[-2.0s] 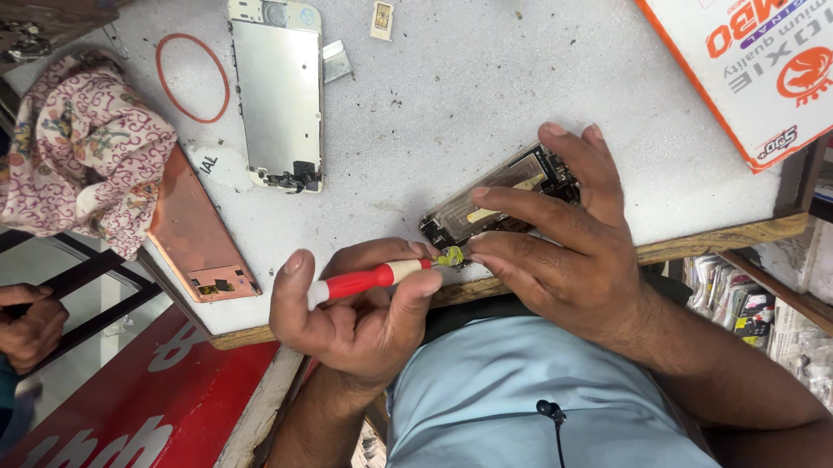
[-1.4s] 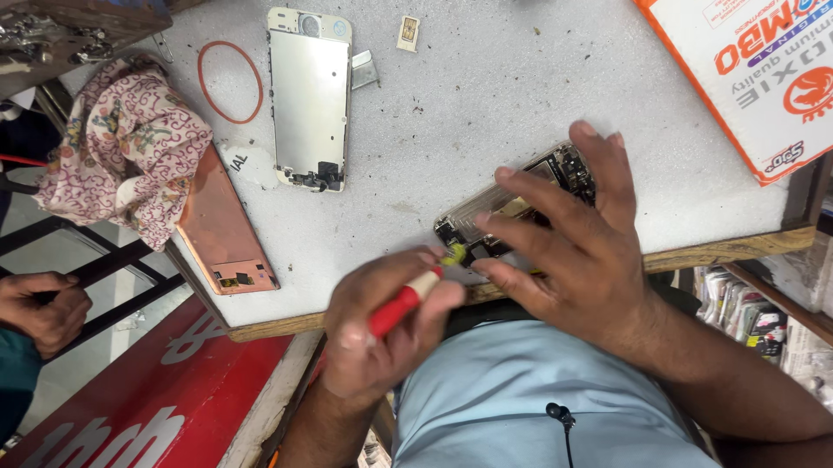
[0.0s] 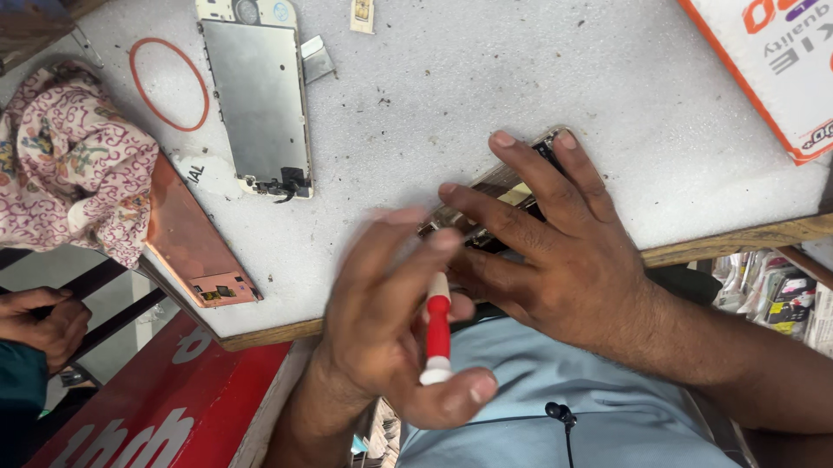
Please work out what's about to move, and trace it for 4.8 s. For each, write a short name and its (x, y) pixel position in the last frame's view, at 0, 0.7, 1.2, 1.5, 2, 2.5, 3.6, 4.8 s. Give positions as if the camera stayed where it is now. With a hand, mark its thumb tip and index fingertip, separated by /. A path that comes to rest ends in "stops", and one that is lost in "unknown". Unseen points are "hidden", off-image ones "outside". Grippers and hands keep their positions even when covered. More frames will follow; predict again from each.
red and white screwdriver: (439, 307) (343, 288) (373, 316) (374, 314) (370, 323) (383, 304) (444, 307) (417, 295)
left hand: (489, 311)/(486, 350) (361, 283)/(261, 299) (398, 314)/(304, 334) (405, 320)/(304, 337) (408, 321)/(327, 349) (418, 295)/(352, 346) (492, 351)/(472, 317) (454, 321)/(438, 331)
right hand: (451, 293)/(450, 244) (463, 274)/(469, 259) (468, 277)/(471, 263) (466, 279)/(474, 266) (460, 289)/(463, 246) (456, 288)/(454, 253) (465, 289)/(465, 251) (499, 229)/(491, 223)

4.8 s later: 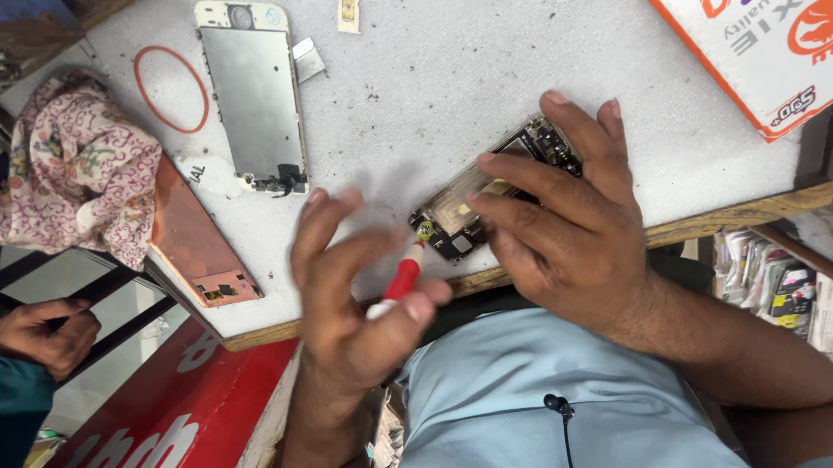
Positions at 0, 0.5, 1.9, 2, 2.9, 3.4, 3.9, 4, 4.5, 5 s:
red and white screwdriver: (407, 270) (397, 281) (374, 358) (390, 360) (357, 314) (370, 302) (382, 304) (382, 308) (425, 359) (378, 328)
left hand: (445, 297)/(427, 301) (449, 309)/(447, 310) (401, 351)/(309, 383) (415, 351)/(328, 383) (391, 306)/(291, 336) (401, 295)/(316, 319) (396, 308)/(321, 305) (396, 311)/(320, 311) (459, 345)/(417, 391) (403, 317)/(342, 361)
right hand: (488, 213)/(479, 206) (496, 215)/(478, 197) (484, 283)/(493, 273) (479, 287)/(488, 274) (473, 281)/(473, 263) (474, 276)/(467, 256) (473, 289)/(473, 272) (476, 286)/(473, 273) (480, 286)/(484, 272) (470, 280)/(466, 258)

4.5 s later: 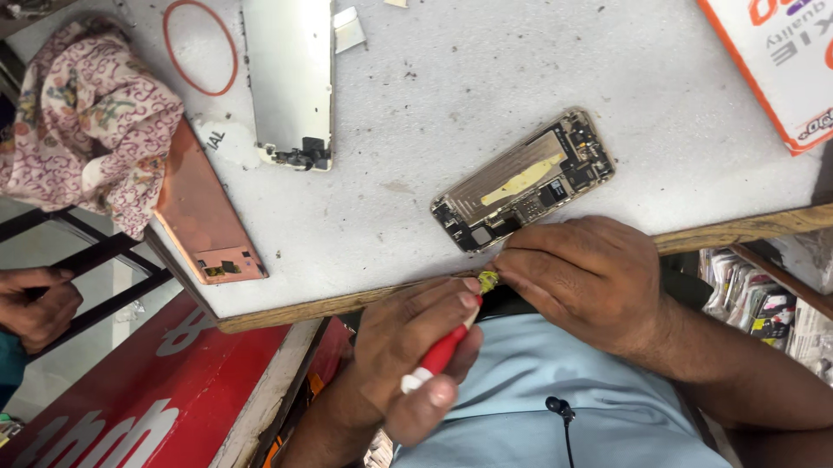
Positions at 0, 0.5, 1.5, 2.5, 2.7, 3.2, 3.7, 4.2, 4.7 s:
red and white screwdriver: (454, 335) (403, 302) (468, 304) (398, 284) (400, 278) (424, 290) (458, 296) stops
left hand: (482, 327)/(455, 360) (424, 298)/(373, 327) (497, 341)/(506, 353) (425, 282)/(367, 300) (424, 278)/(356, 292) (450, 279)/(415, 312) (497, 318)/(493, 322) (498, 335)/(500, 349) (492, 336)/(492, 337)
right hand: (500, 274)/(506, 259) (491, 267)/(490, 242) (496, 264)/(496, 237) (500, 264)/(486, 241) (496, 265)/(484, 241) (493, 264)/(486, 242) (498, 270)/(494, 244) (493, 263)/(498, 243) (509, 273)/(501, 248)

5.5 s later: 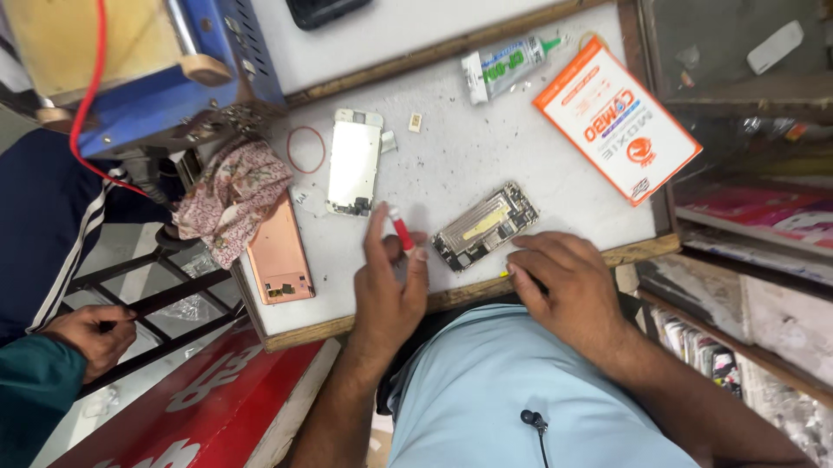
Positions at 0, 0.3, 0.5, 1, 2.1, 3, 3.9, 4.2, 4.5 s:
red and white screwdriver: (406, 241) (407, 242) (418, 237) (428, 230) (424, 235) (450, 260) (454, 252) (455, 248) (456, 245)
open phone chassis with exposed circuitry: (485, 225) (472, 202) (474, 199) (474, 199) (474, 192) (471, 199) (471, 193) stops
left hand: (416, 252)/(378, 207) (420, 251)/(385, 209) (435, 245)/(380, 206) (448, 238)/(405, 201) (444, 245)/(392, 209) (474, 261)/(445, 255) (469, 255)/(445, 242) (470, 254)/(448, 235) (470, 253)/(447, 231)
right hand: (516, 272)/(513, 260) (505, 248)/(501, 232) (509, 243)/(506, 228) (517, 242)/(513, 232) (476, 252)/(482, 245) (477, 256)/(486, 249) (518, 236)/(494, 219) stops

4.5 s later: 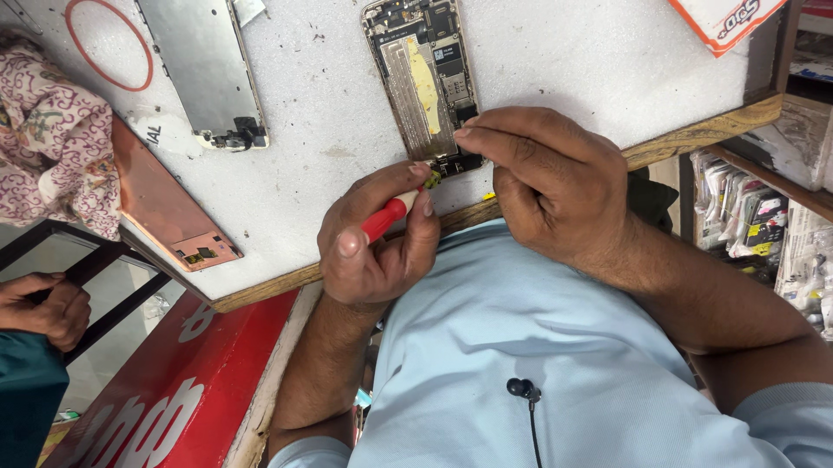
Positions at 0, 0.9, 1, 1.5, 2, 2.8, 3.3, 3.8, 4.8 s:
red and white screwdriver: (394, 209) (361, 157) (362, 157) (362, 158) (387, 193) (436, 214) (456, 223) (414, 213) (428, 227)
left hand: (430, 194)/(353, 225) (393, 161)/(292, 119) (397, 161)/(295, 122) (396, 162)/(297, 126) (421, 177)/(379, 151) (464, 200)/(456, 231) (489, 248)/(503, 257) (434, 203)/(413, 215) (447, 206)/(443, 247)

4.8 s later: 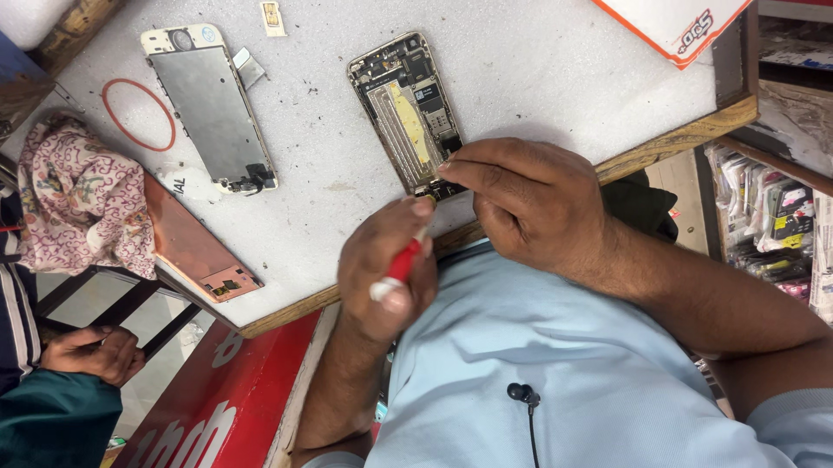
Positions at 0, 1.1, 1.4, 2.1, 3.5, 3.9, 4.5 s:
red and white screwdriver: (410, 251) (428, 227) (426, 232) (427, 249) (351, 225) (373, 24) outside
open phone chassis with exposed circuitry: (407, 117) (400, 116) (413, 114) (443, 109) (443, 109) (451, 127) (454, 159)
left hand: (433, 229)/(415, 271) (447, 242)/(450, 246) (464, 244)/(463, 251) (472, 275)/(469, 284) (368, 242)/(331, 201) (373, 56)/outside (347, 203)/(311, 170)
right hand: (482, 176)/(449, 166) (486, 178)/(454, 164) (488, 174)/(454, 160) (511, 165)/(470, 160) (519, 206)/(478, 203) (496, 239)/(468, 208) (456, 221)/(393, 170)

